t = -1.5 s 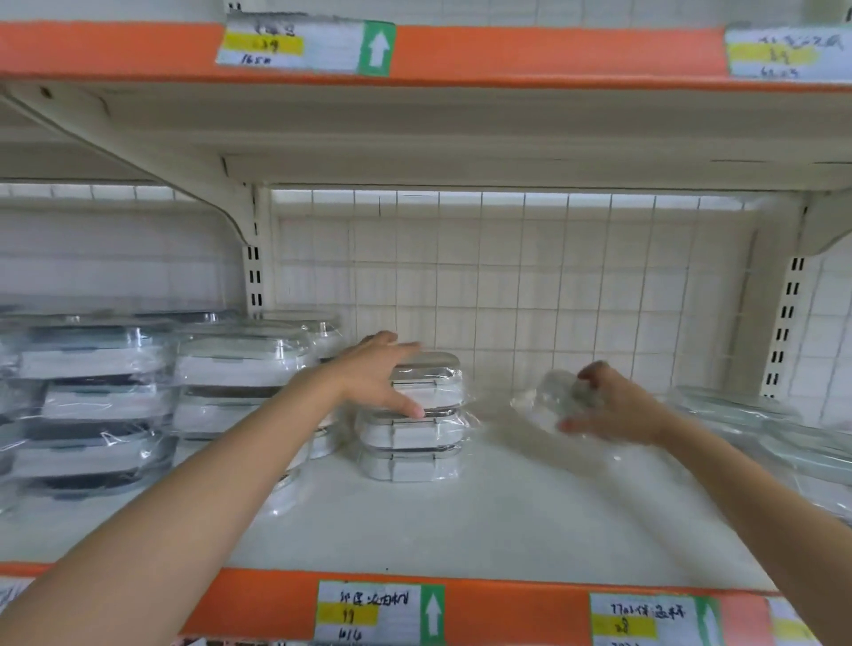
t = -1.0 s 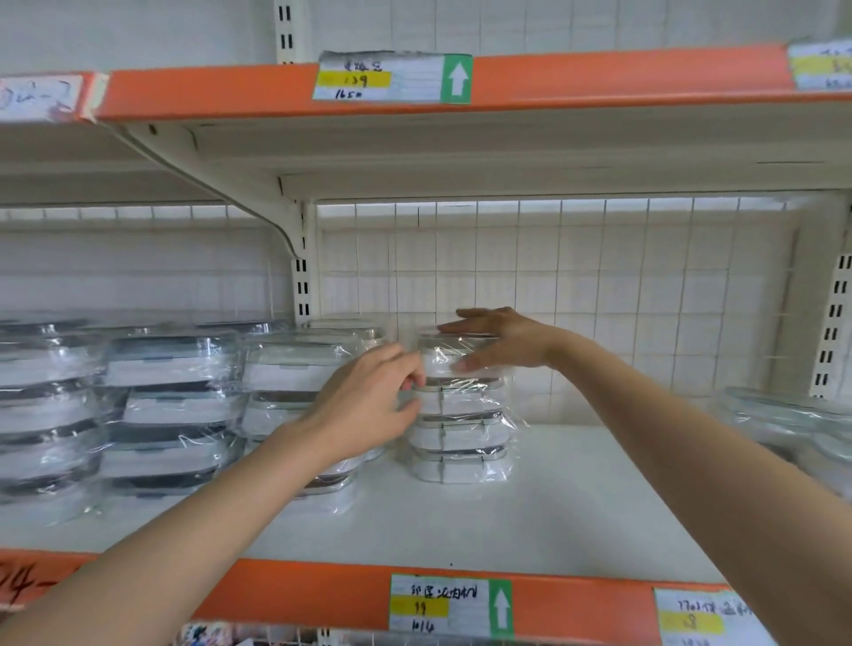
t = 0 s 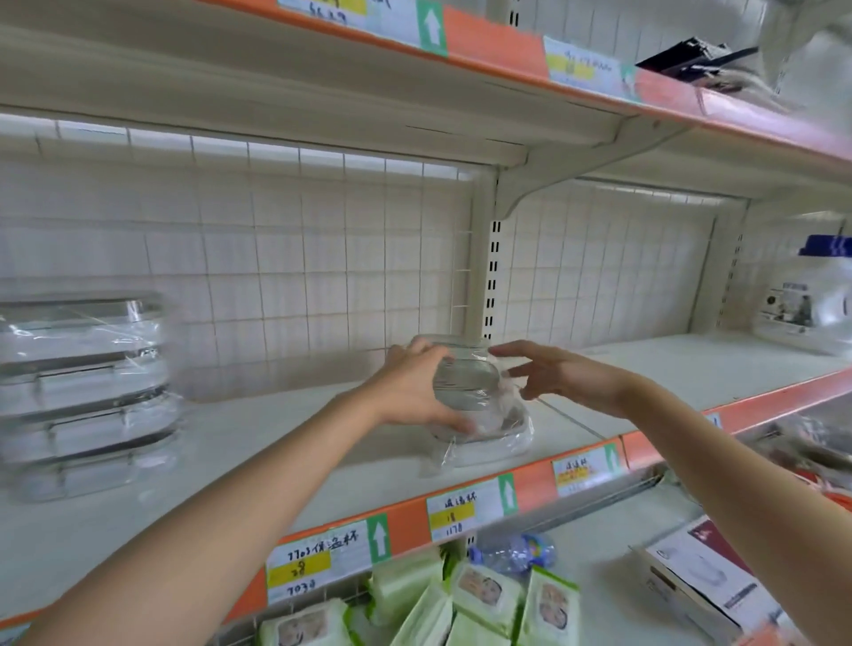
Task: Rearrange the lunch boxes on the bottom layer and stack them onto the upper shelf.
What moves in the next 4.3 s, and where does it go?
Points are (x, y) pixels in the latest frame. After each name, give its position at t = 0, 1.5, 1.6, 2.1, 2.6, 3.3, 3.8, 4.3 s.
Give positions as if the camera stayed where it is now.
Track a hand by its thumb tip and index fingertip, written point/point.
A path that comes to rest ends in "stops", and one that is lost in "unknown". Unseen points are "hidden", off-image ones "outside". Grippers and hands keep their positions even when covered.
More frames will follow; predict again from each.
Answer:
plastic-wrapped lunch box: (469, 382) (109, 438) (117, 429) (95, 447) stops
plastic-wrapped lunch box: (482, 433) (98, 498) (102, 495) (95, 499) stops
plastic-wrapped lunch box: (430, 359) (430, 359) (430, 359) (439, 357) (488, 358) (370, 363) (90, 325) outside
plastic-wrapped lunch box: (425, 393) (425, 393) (425, 393) (425, 393) (456, 387) (232, 358) (46, 404) (44, 410)
left hand: (481, 431)/(458, 353) (68, 498)/(8, 373) (91, 475)/(43, 359) (339, 407)/(334, 375) (453, 411)/(434, 382) (232, 370)/(219, 316) outside outside
right hand: (520, 397)/(484, 360) (66, 478)/(86, 394) (75, 473)/(99, 384) (432, 363)/(437, 331) (490, 378)/(501, 353) (364, 371)/(394, 343) (112, 345)/(160, 283) (29, 362)/(56, 291)

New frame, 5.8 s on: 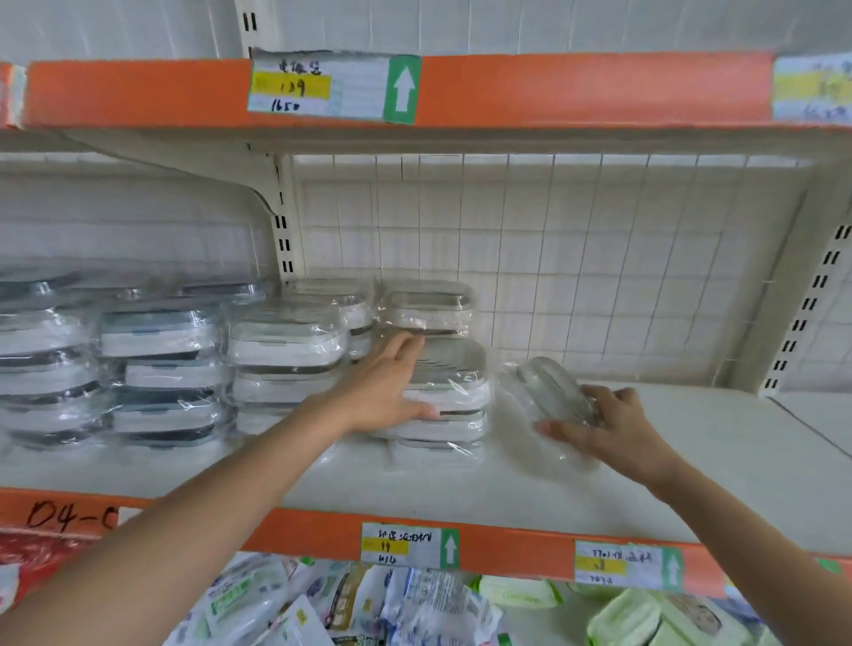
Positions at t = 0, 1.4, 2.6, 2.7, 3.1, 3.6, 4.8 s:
plastic-wrapped lunch box: (552, 404) (139, 436) (624, 170) (621, 174) (594, 172) (594, 163) (470, 145)
plastic-wrapped lunch box: (443, 377) hidden (477, 122) (469, 143) (471, 160) (468, 168) (474, 180)

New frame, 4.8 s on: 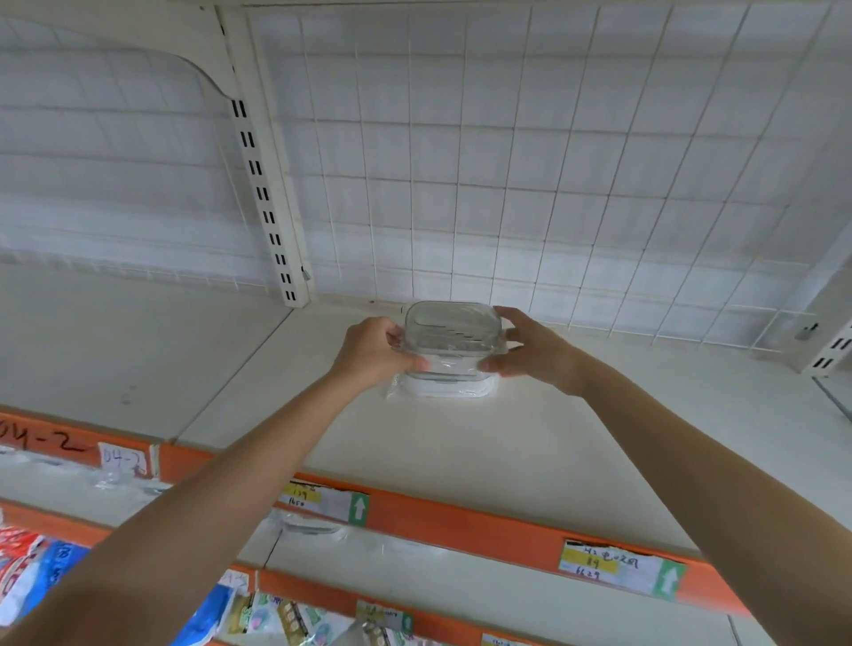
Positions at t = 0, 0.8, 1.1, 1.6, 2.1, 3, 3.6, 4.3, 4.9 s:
plastic-wrapped lunch box: (414, 516) (414, 516) (414, 516) (414, 516) (414, 516) (414, 516) (408, 516) (496, 566) outside
plastic-wrapped lunch box: (412, 540) (412, 540) (412, 540) (412, 540) (412, 540) (412, 540) (412, 540) (426, 522) (370, 627)
plastic-wrapped lunch box: (453, 334) (620, 338) (622, 334) (624, 333) (628, 346) stops
plastic-wrapped lunch box: (450, 376) (604, 381) (609, 377) (608, 372) (616, 379) stops
left hand: (431, 364)/(409, 343) (601, 372)/(575, 349) (606, 364)/(573, 339) (553, 394)/(538, 365) (425, 556)/(426, 509) outside/(339, 624) (384, 565)/(371, 530) (424, 549)/(414, 489) outside/(358, 580)
right hand: (479, 371)/(486, 316) (659, 381)/(667, 325) (663, 373)/(679, 318) (656, 377)/(655, 325) (501, 556)/(487, 495) outside/(431, 591) (412, 544)/(424, 479) (499, 599)/(514, 540) outside/(478, 615)

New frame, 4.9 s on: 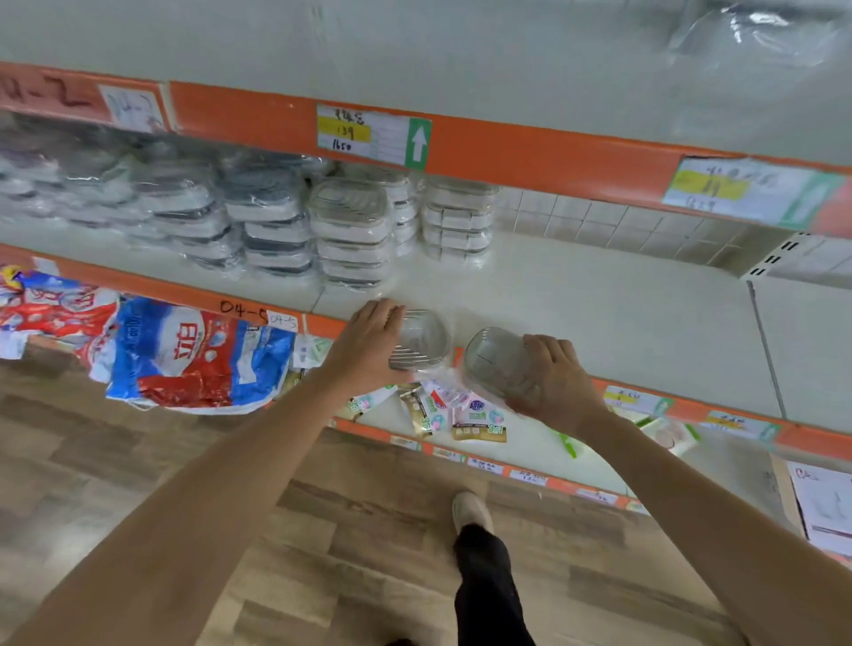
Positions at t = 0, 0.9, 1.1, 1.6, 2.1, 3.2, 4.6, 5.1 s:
plastic-wrapped lunch box: (499, 364) (593, 218) (706, 98) outside outside outside outside outside
plastic-wrapped lunch box: (417, 341) (400, 165) (490, 39) outside outside outside outside outside
left hand: (420, 372)/(404, 300) (408, 240)/(376, 53) (497, 121)/outside outside outside outside outside (682, 38)/(660, 18)
right hand: (503, 396)/(524, 334) (626, 309)/(661, 126) (733, 206)/(803, 8) outside outside outside outside outside

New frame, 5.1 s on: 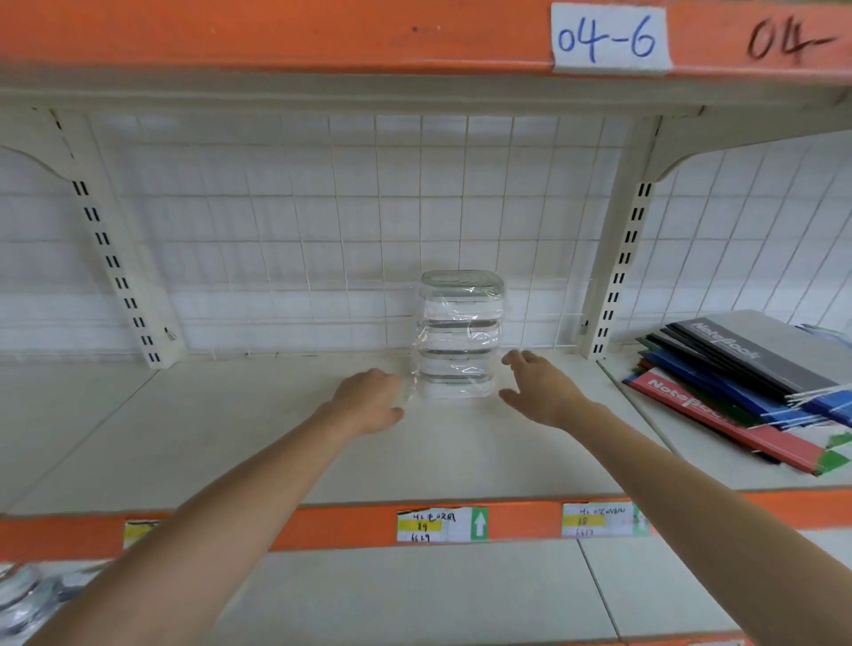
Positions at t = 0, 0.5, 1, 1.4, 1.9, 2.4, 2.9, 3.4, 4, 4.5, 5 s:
plastic-wrapped lunch box: hidden hidden hidden (286, 509) (286, 509) (298, 484) (401, 525) (377, 607) outside (411, 490) (429, 438)
plastic-wrapped lunch box: (304, 506) (304, 506) (304, 506) (304, 506) (304, 506) (304, 506) (311, 490) (307, 577) outside (309, 478) (333, 433)
left hand: (400, 407)/(390, 389) (284, 545)/(286, 516) outside outside (282, 570)/(270, 554) (295, 530)/(284, 517) (302, 507)/(307, 475) (289, 614)/(292, 578) outside (305, 534)/(288, 482) (344, 480)/(335, 424)
right hand: (500, 387)/(504, 356) (386, 522)/(369, 477) outside outside/(282, 627) (318, 548)/(331, 499) (305, 494)/(328, 443) (403, 549)/(425, 502) (381, 644)/(405, 577) outside/(382, 644) (428, 533)/(445, 439) (442, 472)/(446, 404)

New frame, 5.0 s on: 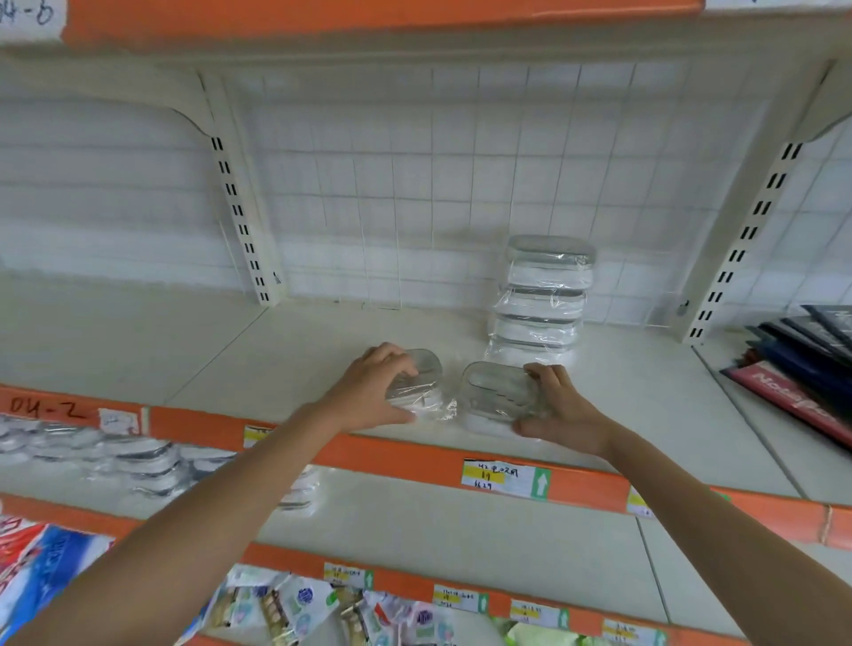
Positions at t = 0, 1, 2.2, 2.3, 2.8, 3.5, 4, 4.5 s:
plastic-wrapped lunch box: (501, 397) (521, 407) (518, 419) (518, 419) (532, 407) (528, 404) (528, 400) (533, 396)
plastic-wrapped lunch box: (413, 380) (523, 365) (509, 363) (509, 363) (499, 364) (534, 365) stops
left hand: (420, 421)/(415, 372) (514, 395)/(515, 337) (549, 383)/(484, 332) (540, 388)/(485, 336) (504, 402)/(476, 331) (515, 400)/(490, 348) (510, 395)/(498, 374) (507, 398)/(493, 375)
right hand: (510, 430)/(520, 368) (543, 424)/(552, 362) (557, 396)/(559, 362) (537, 424)/(551, 367) (552, 421)/(569, 357) (559, 395)/(580, 356) stops

